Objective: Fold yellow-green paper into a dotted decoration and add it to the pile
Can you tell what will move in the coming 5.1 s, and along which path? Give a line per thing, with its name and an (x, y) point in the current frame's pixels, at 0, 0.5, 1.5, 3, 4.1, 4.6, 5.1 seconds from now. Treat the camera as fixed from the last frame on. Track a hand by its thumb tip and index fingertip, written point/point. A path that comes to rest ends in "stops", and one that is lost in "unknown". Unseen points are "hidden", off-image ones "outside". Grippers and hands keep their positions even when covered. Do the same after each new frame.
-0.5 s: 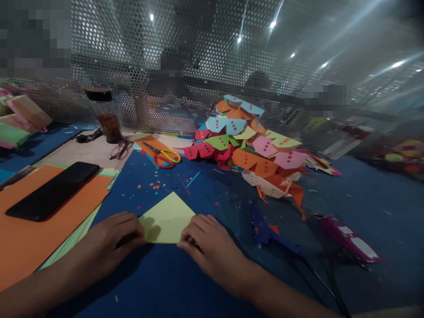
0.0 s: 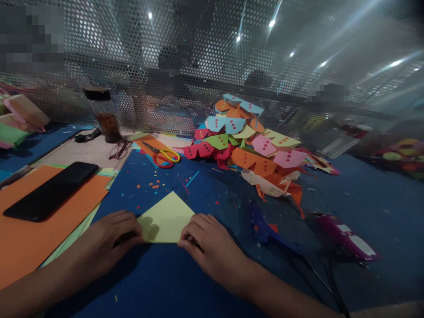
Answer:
left hand: (146, 233)/(138, 242) (143, 233)/(135, 241) (138, 232)/(132, 238) (130, 232)/(123, 237) (121, 234)/(129, 242) unknown
right hand: (180, 242)/(182, 243) (183, 241)/(187, 242) (207, 233)/(208, 239) (215, 234)/(218, 239) (225, 236)/(207, 233) (217, 245)/(202, 242) (205, 251)/(197, 242)

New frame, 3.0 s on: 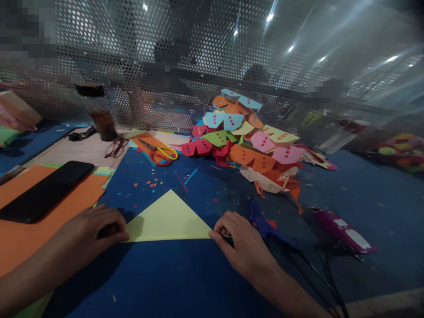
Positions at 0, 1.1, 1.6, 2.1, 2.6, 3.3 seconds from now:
left hand: (127, 231)/(120, 236) (118, 234)/(127, 241) unknown
right hand: (214, 231)/(217, 236) (224, 233)/(206, 230) (216, 242)/(200, 240) (204, 249)/(196, 240) (194, 254)/(189, 241) (182, 265)/(178, 240)

